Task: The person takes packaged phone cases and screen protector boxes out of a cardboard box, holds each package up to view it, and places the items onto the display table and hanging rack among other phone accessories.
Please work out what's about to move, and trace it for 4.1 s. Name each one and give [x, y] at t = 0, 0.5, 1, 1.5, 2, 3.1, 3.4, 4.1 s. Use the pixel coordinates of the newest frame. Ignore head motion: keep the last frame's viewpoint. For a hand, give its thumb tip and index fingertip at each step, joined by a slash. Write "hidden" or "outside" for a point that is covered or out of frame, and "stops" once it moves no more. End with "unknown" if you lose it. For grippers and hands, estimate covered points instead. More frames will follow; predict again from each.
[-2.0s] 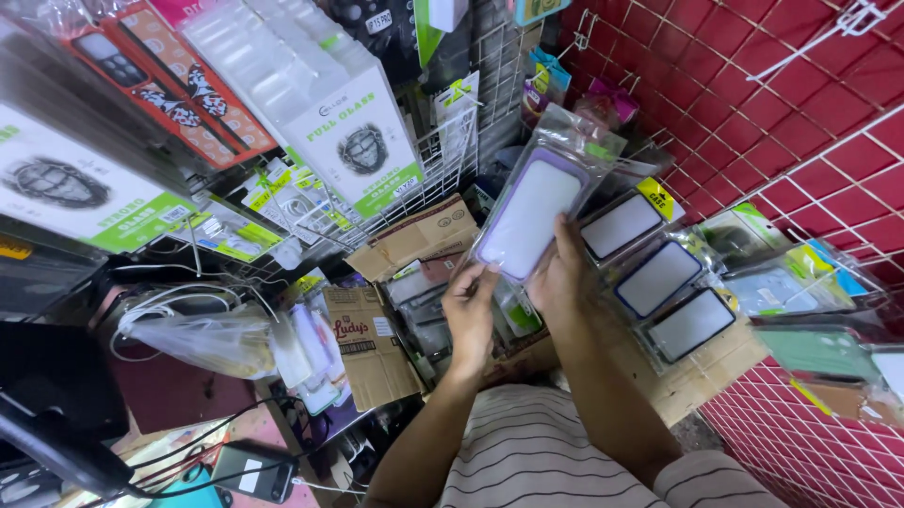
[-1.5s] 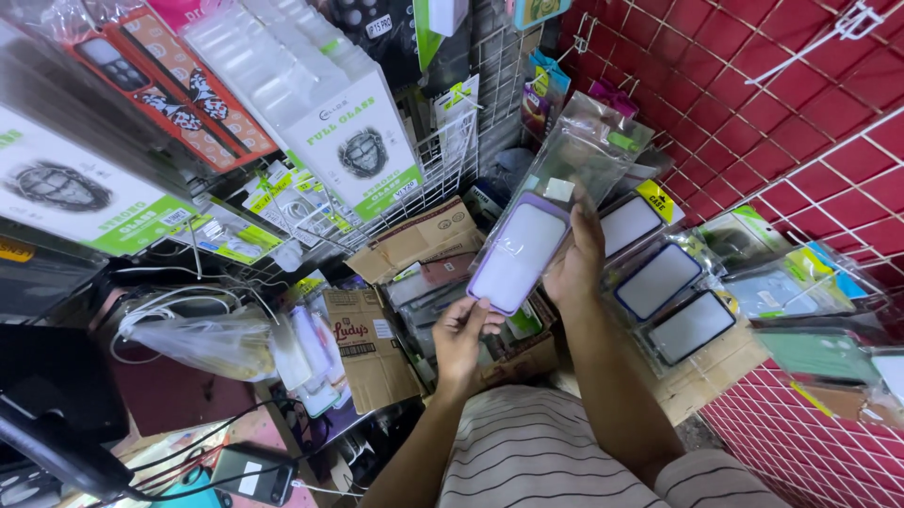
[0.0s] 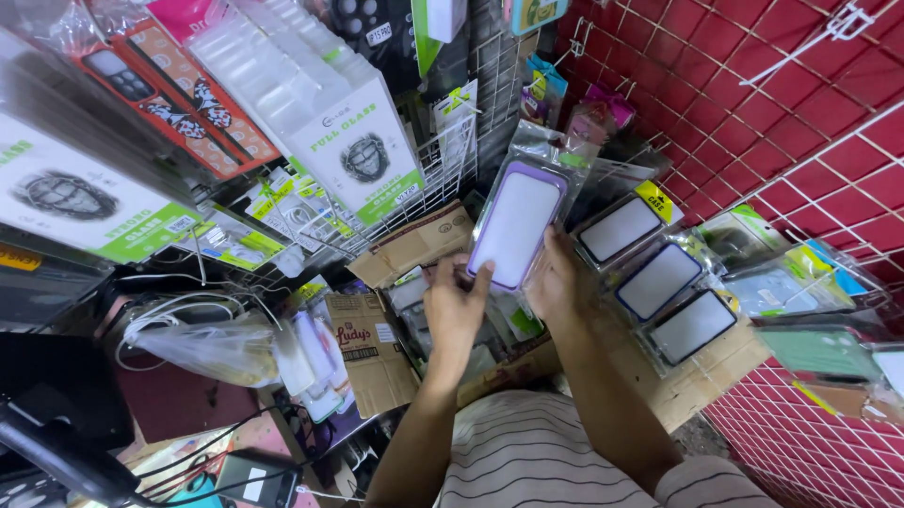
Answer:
purple-rimmed phone case in clear sleeve: [518, 223] [528, 223] [571, 252] [646, 280] [646, 270] stops
left hand: [490, 266]/[471, 262] [492, 274]/[469, 251] [528, 285]/[523, 277] [602, 299]/[599, 288] [603, 290]/[596, 282] [542, 302]/[536, 274] [470, 299]/[463, 282] [428, 301]/[425, 269]
right hand: [554, 231]/[539, 210] [560, 230]/[541, 213] [623, 244]/[626, 223] [687, 278]/[691, 274] [687, 283]/[690, 266] [629, 281]/[653, 262] [540, 271]/[554, 246] [457, 311]/[463, 285]

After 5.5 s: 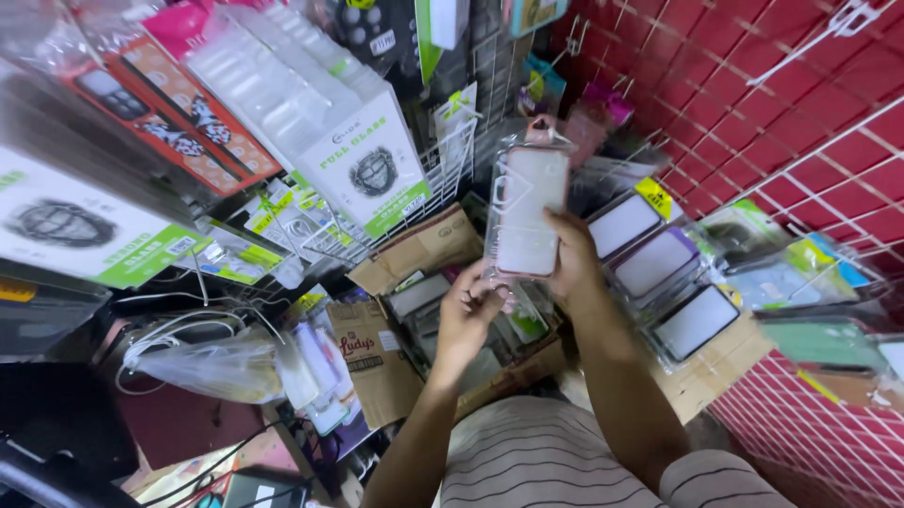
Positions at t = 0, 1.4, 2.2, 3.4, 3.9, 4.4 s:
pink-rimmed phone case in clear sleeve: [530, 209] [528, 249] [508, 242] [582, 252] [637, 262] [627, 223]
left hand: [503, 292]/[498, 261] [491, 306]/[489, 297] [464, 297]/[458, 276] [535, 287]/[532, 282] [591, 281]/[592, 281] [584, 243]/[583, 237]
right hand: [548, 215]/[534, 207] [584, 211]/[571, 193] [566, 222]/[566, 197] [633, 242]/[634, 213] [686, 257]/[687, 246] [676, 215]/[678, 212]

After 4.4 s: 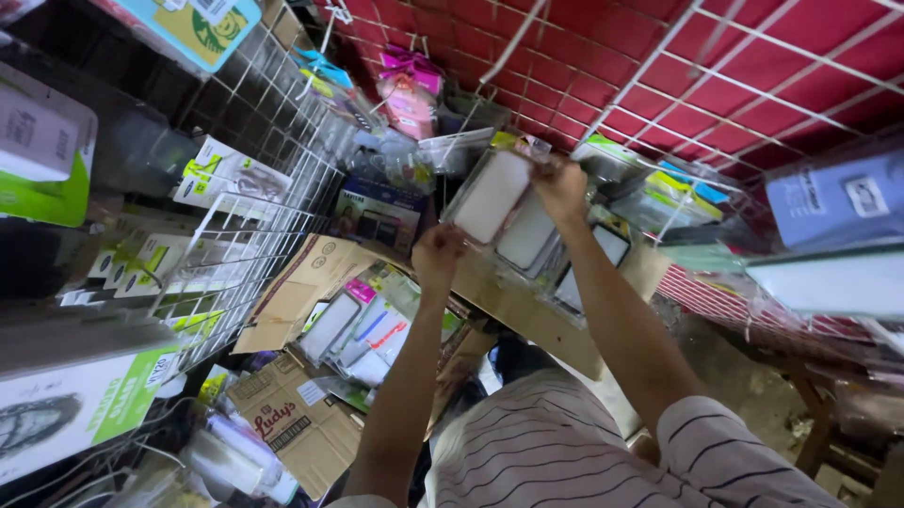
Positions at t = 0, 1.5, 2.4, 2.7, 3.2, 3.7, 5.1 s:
pink-rimmed phone case in clear sleeve: [490, 195] [468, 199] stops
black-rimmed phone case in magenta-header sleeve: [331, 325] [328, 314] [329, 322] [333, 322] [346, 246] [321, 252] [341, 267]
left hand: [456, 232]/[454, 225] [320, 353]/[305, 326] [345, 351]/[341, 335] [347, 358]/[339, 341] [327, 383]/[331, 356] [327, 361]/[294, 331] [319, 356]/[327, 355]
right hand: [532, 171]/[535, 166] [354, 321]/[342, 297] [343, 326]/[345, 334] [356, 321]/[356, 331] [362, 270]/[364, 268] [363, 261]/[355, 247] [366, 276]/[352, 256]

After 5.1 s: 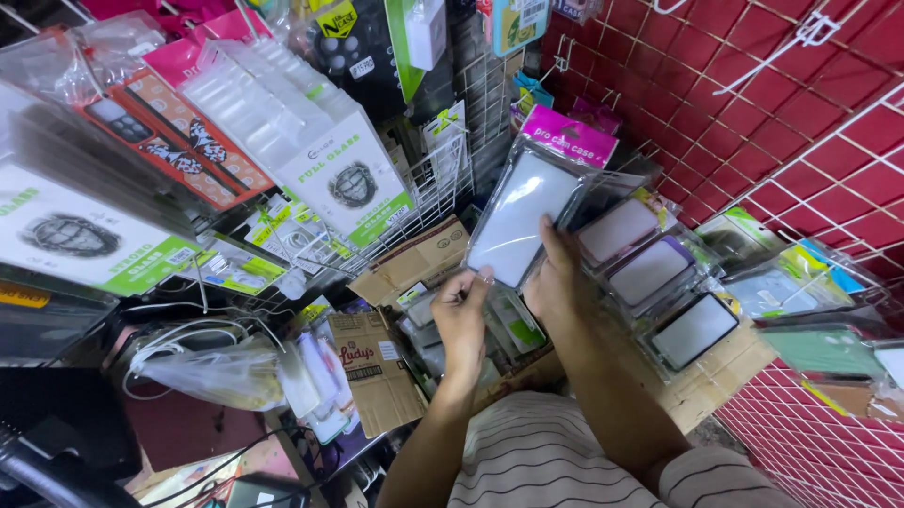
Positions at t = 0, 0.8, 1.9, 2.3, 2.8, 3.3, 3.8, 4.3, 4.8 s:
black-rimmed phone case in magenta-header sleeve: [524, 216] [504, 271] [516, 221] [531, 221] [590, 250] [643, 268] [642, 266] [652, 261] [652, 261]
left hand: [485, 272]/[488, 276] [467, 322]/[467, 311] [483, 275]/[467, 248] [489, 272]/[463, 248] [544, 281]/[541, 273] [600, 278]/[602, 274] [608, 272]/[598, 257] [542, 258]/[537, 249] [426, 304]/[416, 284]
right hand: [552, 222]/[537, 210] [560, 208]/[546, 186] [560, 222]/[537, 203] [565, 222]/[547, 201] [644, 241]/[654, 218] [683, 259]/[692, 257] [682, 258]/[717, 251] [607, 251]/[630, 236] [469, 286]/[475, 269]

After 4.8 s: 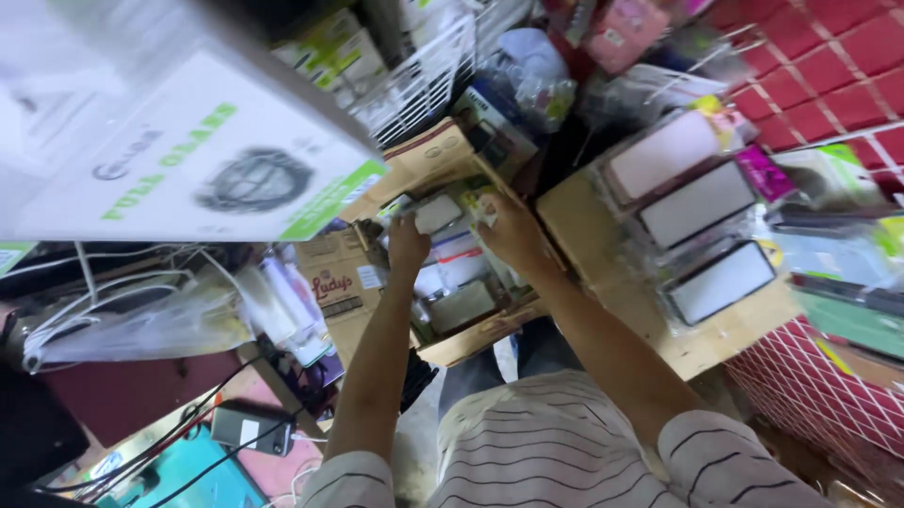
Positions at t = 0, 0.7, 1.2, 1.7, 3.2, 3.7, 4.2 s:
dark green-rimmed phone case in clear sleeve: [435, 214] [429, 225] [454, 208] [523, 168] [557, 167] [553, 162] [546, 160]
left hand: [423, 234]/[412, 211] [412, 238]/[389, 230] [436, 263]/[413, 250] [509, 294]/[488, 255] [525, 303]/[509, 294] [505, 272]/[492, 260] [476, 252]/[483, 231]
right hand: [476, 226]/[484, 206] [447, 246]/[457, 226] [469, 211]/[462, 206] [552, 181]/[541, 162] [594, 172]/[585, 153] [591, 172]/[577, 145] [584, 190]/[581, 161]

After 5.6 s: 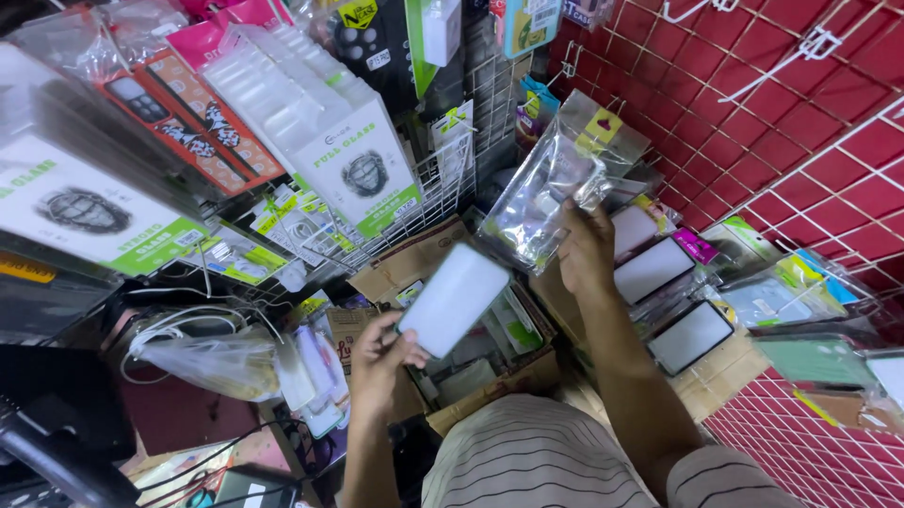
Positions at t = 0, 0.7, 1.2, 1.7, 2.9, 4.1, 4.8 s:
dark green-rimmed phone case in clear sleeve: [453, 299] [522, 219] [534, 222] [600, 252] [625, 229] stops
blue-rimmed phone case in yellow-header sleeve: hidden hidden hidden [457, 294] [457, 294] [452, 294] [475, 246]
left hand: [410, 333]/[406, 315] [486, 262]/[467, 246] [489, 268]/[487, 261] [550, 277]/[551, 273] [562, 228]/[551, 223] [436, 300]/[429, 302] [456, 291]/[434, 267]
right hand: [570, 202]/[571, 194] [562, 224]/[544, 208] [561, 228]/[561, 203] [647, 246]/[654, 239] [669, 225]/[707, 200] [459, 302]/[464, 290] [491, 251]/[484, 246]

